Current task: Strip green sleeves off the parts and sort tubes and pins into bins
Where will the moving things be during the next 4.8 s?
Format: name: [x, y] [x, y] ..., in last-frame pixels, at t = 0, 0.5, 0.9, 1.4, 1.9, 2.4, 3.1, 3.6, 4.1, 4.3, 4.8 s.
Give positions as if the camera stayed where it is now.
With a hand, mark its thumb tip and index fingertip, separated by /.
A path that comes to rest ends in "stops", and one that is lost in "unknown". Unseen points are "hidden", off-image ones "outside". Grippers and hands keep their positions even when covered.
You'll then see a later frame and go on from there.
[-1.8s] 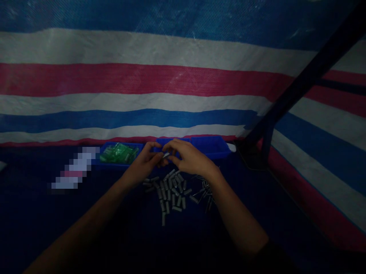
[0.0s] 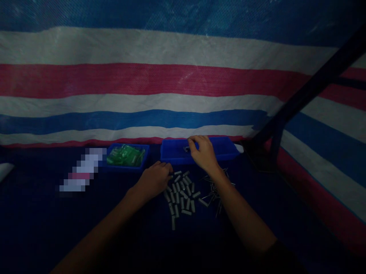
small metal tube: hidden hidden hidden hidden [168, 158] [184, 149] hidden hidden hidden hidden hidden
small metal tube: hidden hidden hidden hidden hidden hidden [179, 165] [179, 153] hidden hidden hidden
small metal tube: hidden hidden hidden hidden hidden hidden hidden hidden hidden [166, 180] [167, 157]
left hand: [170, 176]/[172, 175] [174, 169]/[177, 170] [168, 152]/[170, 146] [162, 181]/[158, 179] [167, 158]/[167, 166] [176, 164]/[176, 165] [176, 165]/[176, 171] [169, 167]/[168, 173] [153, 180]/[156, 181] [162, 178]/[165, 182] [164, 152]/[160, 150]
right hand: [190, 141]/[186, 142] [188, 141]/[186, 144] [171, 157]/[167, 158] [184, 147]/[179, 145] [172, 158]/[166, 156] [186, 148]/[187, 153] [181, 153]/[178, 151] [181, 152]/[182, 157] [187, 145]/[190, 138] [176, 153]/[173, 149] [172, 158]/[165, 156]

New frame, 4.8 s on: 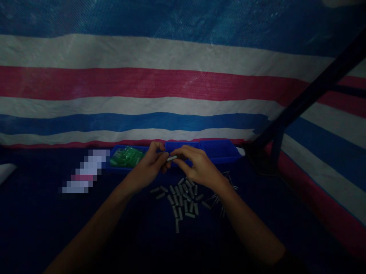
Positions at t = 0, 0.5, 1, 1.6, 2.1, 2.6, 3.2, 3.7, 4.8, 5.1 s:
small metal tube: [172, 158] [176, 155] [186, 155] hidden hidden hidden hidden hidden hidden hidden
small metal tube: hidden hidden hidden [178, 174] [173, 158] [189, 156] [174, 147] hidden hidden hidden
small metal tube: hidden hidden hidden hidden hidden hidden hidden hidden [180, 186] [185, 165]
left hand: [169, 154]/[164, 152] [171, 153]/[172, 157] [169, 188]/[174, 191] [176, 172]/[177, 174] [174, 156]/[172, 157] [184, 172]/[182, 169] [179, 181]/[179, 181] [180, 181]/[177, 181] [177, 185]/[179, 184] [166, 189]/[166, 184]
right hand: [177, 159]/[169, 157] [177, 158]/[172, 155] [188, 156]/[185, 153] [182, 152]/[180, 150] [178, 159]/[175, 158] [188, 156]/[185, 154] [180, 146]/[178, 145] [191, 143]/[190, 141] [181, 194]/[178, 187] [187, 168]/[185, 166]

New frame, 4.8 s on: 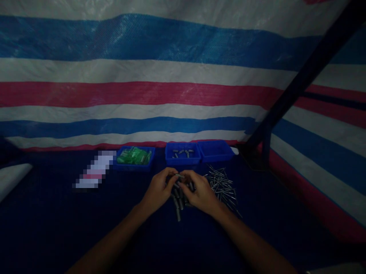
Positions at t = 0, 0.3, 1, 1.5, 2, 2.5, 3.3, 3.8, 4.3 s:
small metal tube: [180, 177] [184, 161] hidden hidden hidden hidden hidden hidden hidden
small metal tube: hidden hidden [176, 201] [177, 194] [173, 193] [187, 159] hidden hidden hidden
small metal tube: hidden hidden hidden hidden hidden [165, 189] [167, 190] [193, 151] hidden
left hand: [177, 177]/[179, 177] [167, 182]/[168, 179] [173, 196]/[175, 194] [169, 192]/[170, 189] [170, 196]/[174, 191] [163, 190]/[162, 188] [166, 187]/[166, 198] [160, 191]/[167, 184] [162, 186]/[163, 186]
right hand: [181, 184]/[178, 179] [186, 163]/[184, 162] [181, 203]/[175, 196] [181, 194]/[180, 196] [176, 195]/[175, 198] [188, 161]/[187, 160] [173, 191]/[170, 187] [197, 153]/[198, 152] [169, 192]/[167, 187]

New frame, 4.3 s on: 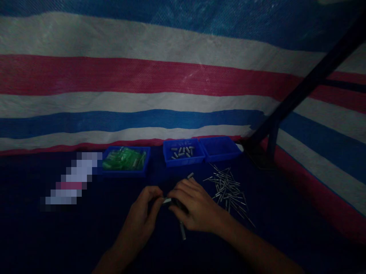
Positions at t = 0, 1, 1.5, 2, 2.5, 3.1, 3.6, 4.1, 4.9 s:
empty blue plastic bin: [220, 148] [220, 148] [219, 147] [222, 155] [221, 156] [221, 156] [223, 151] [219, 151] [220, 152]
small metal tube: [167, 201] [200, 142] hidden hidden hidden [199, 135] hidden hidden hidden
small metal tube: [172, 206] [173, 206] [166, 200] [165, 196] [163, 194] [163, 196] [164, 196] [184, 172] [180, 199]
left hand: [161, 197]/[162, 196] [166, 209]/[175, 202] [165, 202]/[171, 195] [164, 198]/[168, 195] [160, 197]/[164, 193] [161, 199]/[164, 194] [163, 199]/[163, 196] [183, 175]/[185, 172] [179, 198]/[177, 191]
right hand: [171, 205]/[168, 199] [200, 152]/[205, 148] [210, 147]/[208, 146] [204, 143]/[201, 147] [209, 135]/[201, 137] [202, 137]/[197, 138] [211, 158]/[210, 150] [200, 167]/[202, 152] [190, 204]/[182, 202]

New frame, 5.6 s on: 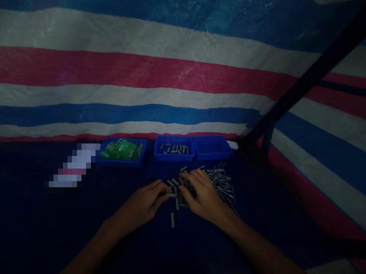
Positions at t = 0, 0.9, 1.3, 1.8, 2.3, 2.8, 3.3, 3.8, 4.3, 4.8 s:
small metal tube: [171, 196] [170, 195] [174, 193] [175, 187] [173, 182] hidden hidden hidden hidden hidden
small metal tube: hidden hidden hidden hidden hidden [166, 189] [170, 189] [170, 185] [169, 143] hidden
left hand: [168, 195]/[170, 198] [170, 193]/[172, 194] [171, 189]/[174, 182] [172, 187]/[174, 188] [167, 192]/[173, 183] [165, 191]/[167, 189] [166, 185]/[167, 176] [168, 186]/[171, 185] [179, 207]/[182, 195] [168, 193]/[166, 192]
right hand: [182, 185]/[179, 176] [187, 176]/[183, 171] [179, 196]/[174, 195] [177, 193]/[175, 186] [178, 180]/[176, 182] [178, 182]/[175, 179] [173, 191]/[170, 190] [172, 193]/[171, 189] [169, 142]/[169, 142] [169, 144]/[171, 145]

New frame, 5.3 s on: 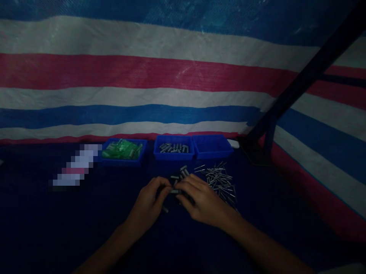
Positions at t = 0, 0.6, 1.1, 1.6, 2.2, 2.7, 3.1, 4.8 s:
small metal tube: [174, 192] [175, 189] [184, 147] hidden hidden hidden hidden hidden
small metal tube: [165, 209] [165, 209] [171, 203] [174, 203] [173, 201] [174, 200] [178, 191] hidden
left hand: [169, 186]/[170, 191] [168, 187]/[171, 187] [169, 202]/[171, 205] [172, 204]/[175, 206] [172, 201]/[174, 202] [169, 192]/[173, 177] [171, 188]/[175, 193] unknown
right hand: [178, 196]/[172, 192] [178, 190]/[175, 189] [187, 147]/[185, 145] [186, 143]/[184, 140] [186, 141]/[185, 141] [182, 206]/[173, 200] [181, 197]/[176, 195] [175, 145]/[174, 146]

